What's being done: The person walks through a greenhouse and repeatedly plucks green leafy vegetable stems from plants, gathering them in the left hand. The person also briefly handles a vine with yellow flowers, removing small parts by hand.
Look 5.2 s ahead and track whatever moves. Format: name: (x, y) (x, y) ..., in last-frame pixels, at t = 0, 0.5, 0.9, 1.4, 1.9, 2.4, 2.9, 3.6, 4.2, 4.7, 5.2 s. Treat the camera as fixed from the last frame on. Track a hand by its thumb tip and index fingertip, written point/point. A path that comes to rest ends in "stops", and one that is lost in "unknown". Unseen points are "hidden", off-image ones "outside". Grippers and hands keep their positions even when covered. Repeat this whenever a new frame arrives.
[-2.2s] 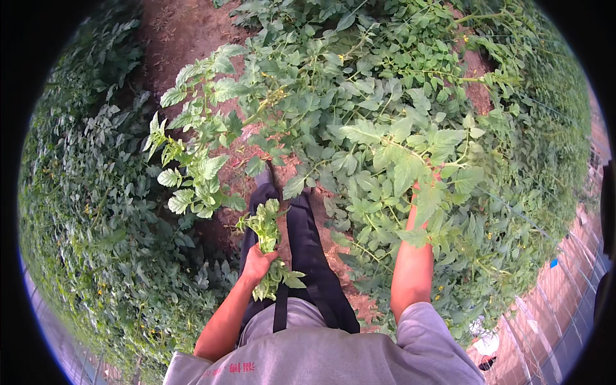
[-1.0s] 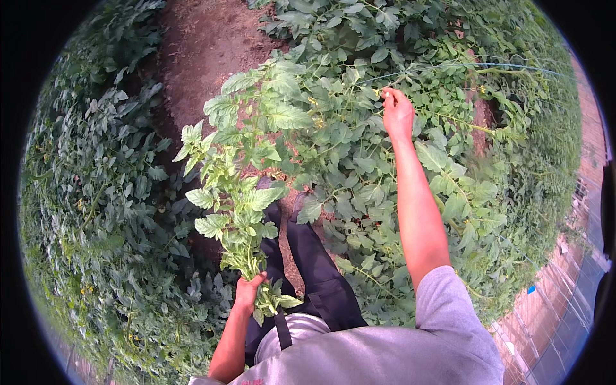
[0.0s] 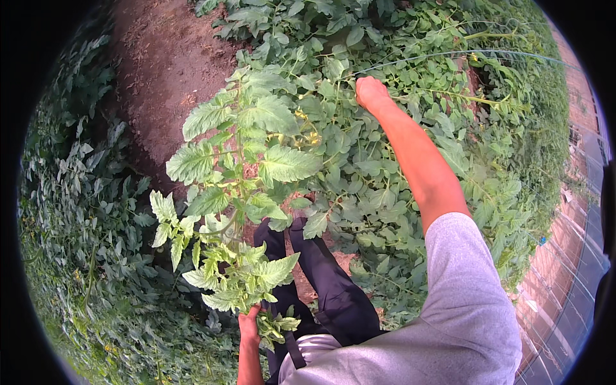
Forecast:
bunch of green leafy stems: (264, 314) (265, 311) (274, 306) (281, 319) (272, 329) (275, 342) (300, 354) (293, 366) (246, 361) (194, 325) (177, 268)
small green sprig: (356, 85) (387, 80) (296, 291) (300, 332) hidden hidden hidden hidden hidden hidden hidden
left hand: (259, 306)/(259, 306) (262, 303)/(262, 304) (278, 304)/(279, 297) (285, 317)/(290, 309) (275, 328)/(279, 319) (272, 341)/(274, 335) (295, 355)/(295, 350) (298, 366)/(299, 362) (260, 360)/(254, 354) (206, 326)/(208, 320) (190, 269)/(191, 257)
right hand: (361, 94)/(362, 89) (381, 74)/(380, 70) (297, 284)/(292, 279) (301, 334)/(295, 330) (353, 264)/(346, 262) (302, 295)/(301, 293) (273, 293)/(275, 291) (271, 342)/(274, 338) (327, 270)/(322, 268) (362, 227)/(354, 220) (332, 181)/(330, 169)

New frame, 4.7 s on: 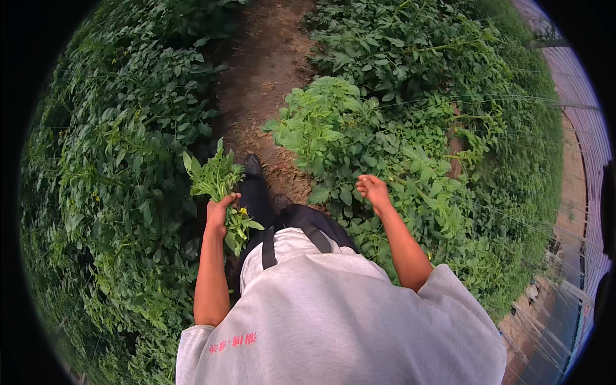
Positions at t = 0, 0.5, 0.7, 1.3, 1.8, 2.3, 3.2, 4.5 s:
bunch of green leafy stems: (223, 193) (239, 152) (258, 142) hidden hidden hidden (370, 102) (357, 71)
tomato vine with yellow flowers: (318, 120) (318, 120) (318, 120) (317, 128) (336, 105) (356, 75) (406, 100) (410, 93)
left hand: (234, 197)/(237, 195) (251, 156)/(253, 153) (271, 151)/(271, 147) (292, 133)/(304, 135) (318, 97)/(329, 104) (346, 69)/(355, 77) (386, 88)/(383, 95) (361, 79)/(363, 78)
right hand: (365, 178)/(360, 177) (357, 150)/(355, 148) (355, 146)/(354, 144) (383, 106)/(379, 108) (399, 99)/(393, 100) (392, 110)/(387, 108) (394, 98)/(394, 99) (405, 89)/(405, 89)

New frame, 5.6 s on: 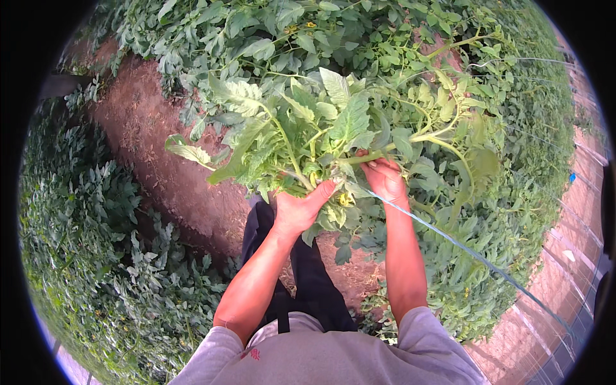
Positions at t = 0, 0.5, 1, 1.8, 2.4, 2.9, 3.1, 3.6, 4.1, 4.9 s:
bunch of green leafy stems: (303, 168) (293, 178) (304, 163) (324, 180) (188, 258) (196, 262) (174, 240) (323, 191) (252, 170) (199, 216)
tomato vine with yellow flowers: (377, 154) (375, 174) (378, 201) (339, 259) (306, 215) (278, 226) (281, 211) (303, 252) (317, 247) (451, 278)
left hand: (334, 185)/(330, 168) (318, 192)/(310, 184) (331, 187)/(323, 175) (323, 205)/(328, 192) (202, 262)/(199, 258) (209, 271)/(208, 263) (193, 247)/(192, 241) (323, 213)/(313, 190) (248, 173)/(255, 173) (199, 207)/(203, 188)
right hand: (375, 165)/(370, 146) (370, 156)/(343, 160) (403, 187)/(376, 182) (317, 261)/(318, 243) (257, 210)/(278, 205) (240, 230)/(255, 219) (259, 183)/(276, 187) (280, 242)/(294, 236) (304, 251)/(318, 229) (577, 191)/(502, 93)

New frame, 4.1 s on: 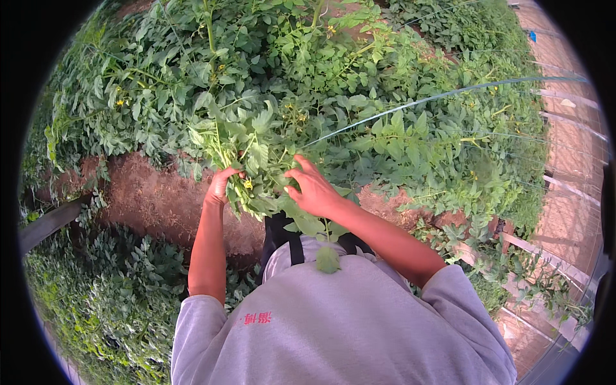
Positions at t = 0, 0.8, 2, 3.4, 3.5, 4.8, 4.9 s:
bunch of green leafy stems: (239, 166) (226, 218) (233, 258) (189, 295) (189, 296) (176, 296) (174, 295)
tomato vine with yellow flowers: (303, 188) (308, 127) (308, 127) hidden hidden hidden hidden
left hand: (238, 168)/(242, 167) (223, 211)/(220, 200) (234, 251)/(231, 245) (184, 291)/(183, 287) (183, 290)/(182, 287) stops
right hand: (289, 188)/(291, 172) (273, 65)/(271, 54) (411, 148)/(406, 145) (231, 31)/(230, 36) (228, 20)/(228, 25) (225, 3)/(219, 5) (228, 4)/(222, 6)

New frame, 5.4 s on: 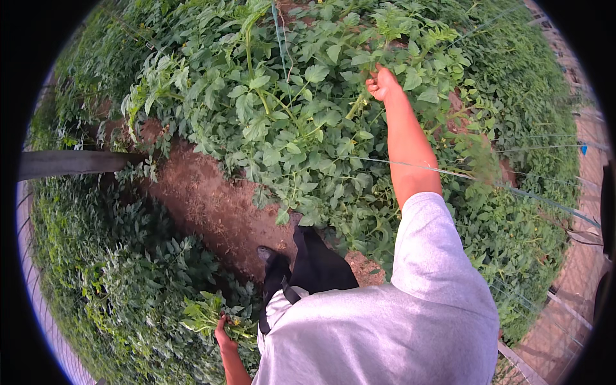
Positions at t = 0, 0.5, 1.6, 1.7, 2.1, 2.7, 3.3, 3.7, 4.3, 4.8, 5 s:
bunch of green leafy stems: (218, 319) (220, 316) (222, 310) (223, 310) (222, 314) (223, 314) (219, 306) (215, 302) (220, 253) (170, 239) (154, 237)
green leafy shoot: hidden hidden hidden hidden hidden hidden (376, 109) (376, 119) (271, 227) (175, 248) hidden
left hand: (224, 317)/(223, 313) (230, 315)/(230, 311) (236, 310)/(235, 305) (235, 310)/(234, 305) (236, 315)/(235, 311) (238, 315)/(238, 311) (233, 307)/(233, 303) (229, 304)/(230, 299) (231, 254)/(235, 243) (170, 235)/(179, 226) (155, 232)/(159, 226)
right hand: (376, 65)/(367, 68) (366, 59)/(356, 69) (388, 82)/(384, 85) (400, 82)/(394, 85) (384, 85)/(383, 91) (371, 93)/(368, 97) (373, 106)/(368, 104) (372, 110)/(368, 104) (270, 224)/(263, 218) (171, 246)/(168, 226) (158, 218)/(159, 209)

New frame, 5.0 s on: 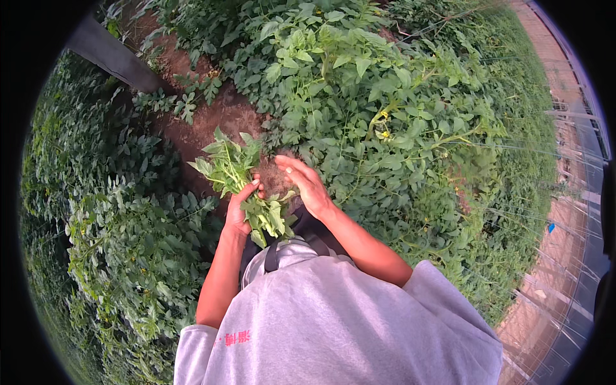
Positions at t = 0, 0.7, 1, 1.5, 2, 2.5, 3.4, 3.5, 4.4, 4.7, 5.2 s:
bunch of green leafy stems: (246, 188) (198, 169) (199, 156) (190, 137) (199, 138) (207, 141) (239, 129) (237, 131) (150, 149) (136, 142) (137, 108)
green leafy shoot: hidden hidden hidden hidden (386, 125) (380, 126) (281, 128) (262, 120) hidden hidden hidden
left hand: (256, 182)/(258, 177) (198, 156)/(200, 151) (201, 145)/(205, 141) (195, 128)/(199, 126) (206, 129)/(209, 126) (213, 135)/(216, 132) (256, 128)/(257, 124) (256, 128)/(253, 130) (152, 143)/(157, 145) (139, 140)/(143, 141) (141, 106)/(145, 107)
right hand: (289, 170)/(280, 159) (393, 99)/(386, 93) (381, 104)/(380, 107) (385, 109)/(378, 107) (395, 111)/(389, 109) (386, 117)/(381, 113) (278, 112)/(270, 111) (257, 101)/(250, 99) (336, 87)/(337, 84) (334, 84)/(335, 82) (323, 111)/(324, 109)

